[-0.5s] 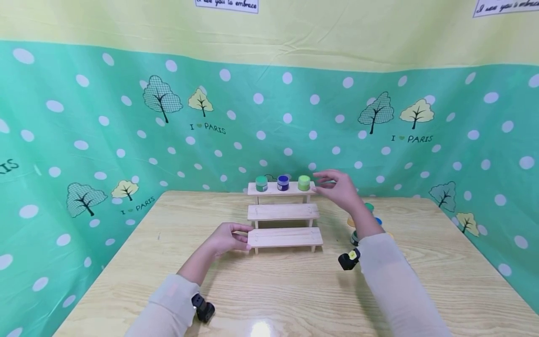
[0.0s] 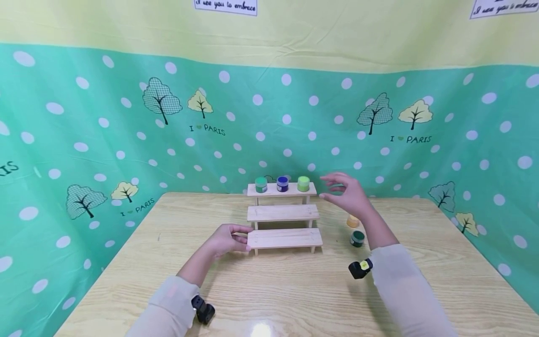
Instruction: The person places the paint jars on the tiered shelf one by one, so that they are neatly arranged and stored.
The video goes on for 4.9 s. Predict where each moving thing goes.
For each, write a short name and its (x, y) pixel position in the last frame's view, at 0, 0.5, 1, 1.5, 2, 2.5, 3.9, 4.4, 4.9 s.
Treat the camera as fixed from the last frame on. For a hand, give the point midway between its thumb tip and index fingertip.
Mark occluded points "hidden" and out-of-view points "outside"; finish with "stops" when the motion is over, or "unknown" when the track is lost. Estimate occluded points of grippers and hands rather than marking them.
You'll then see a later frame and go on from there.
right hand: (318, 188) (328, 192) (345, 202) (362, 210) (375, 218) (383, 225) (385, 240) stops

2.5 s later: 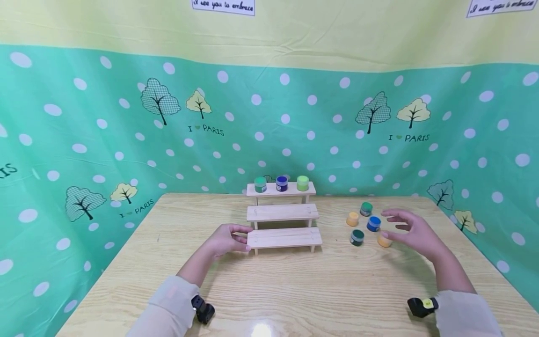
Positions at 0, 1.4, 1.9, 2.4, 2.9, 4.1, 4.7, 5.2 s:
orange paint jar: (385, 241) (385, 241) (385, 238) (384, 238) (380, 233) (358, 223) (342, 217) (328, 211)
right hand: (382, 224) (384, 238) (383, 240) (383, 239) (378, 233) (358, 224) (341, 218) (325, 213)

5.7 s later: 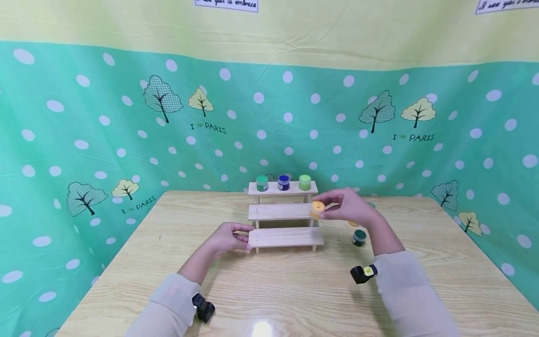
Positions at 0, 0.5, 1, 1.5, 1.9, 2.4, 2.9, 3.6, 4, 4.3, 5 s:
orange paint jar: (317, 210) (305, 209) (288, 208) (276, 209) (270, 209) (265, 209) stops
right hand: (313, 210) (300, 208) (285, 208) (272, 210) (265, 208) (261, 208) (262, 208) (275, 207) (282, 208) (288, 208) (313, 211)

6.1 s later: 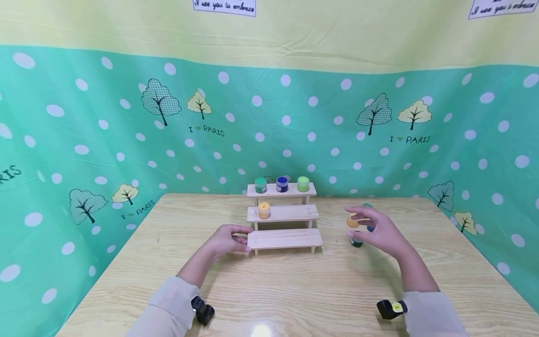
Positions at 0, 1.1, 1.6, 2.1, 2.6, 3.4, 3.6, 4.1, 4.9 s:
dark green paint jar: (357, 242) (357, 242) (357, 242) (356, 238) (351, 237) (342, 229) (339, 227) (331, 223) (313, 214)
right hand: (346, 222) (357, 235) (355, 238) (354, 239) (350, 236) (341, 229) (338, 227) (330, 223) (310, 215)

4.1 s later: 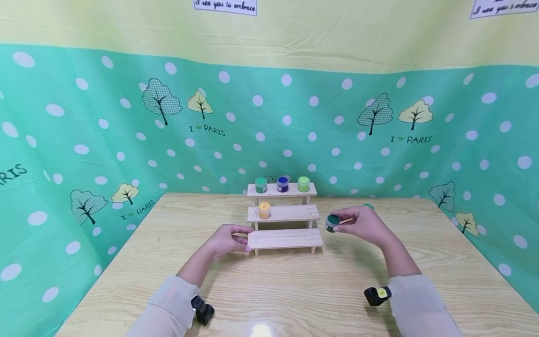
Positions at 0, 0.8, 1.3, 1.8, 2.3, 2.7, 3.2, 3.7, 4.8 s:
dark green paint jar: (332, 223) (314, 214) (303, 211) (293, 209) (287, 210) stops
right hand: (331, 223) (311, 215) (300, 210) (290, 209) (284, 208) (283, 209) (285, 209) (290, 212) (313, 216)

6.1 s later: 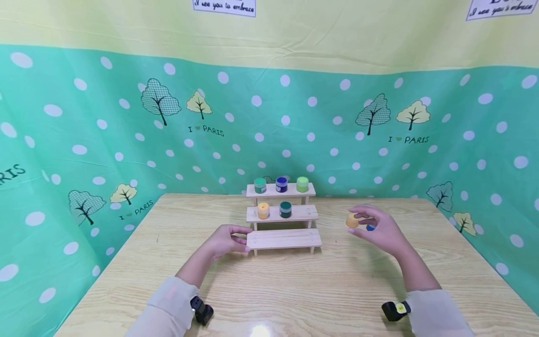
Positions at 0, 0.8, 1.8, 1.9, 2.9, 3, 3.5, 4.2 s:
right hand: (348, 221) (369, 221) (376, 223) (377, 223) (373, 226) (372, 225) (372, 224) (367, 223)

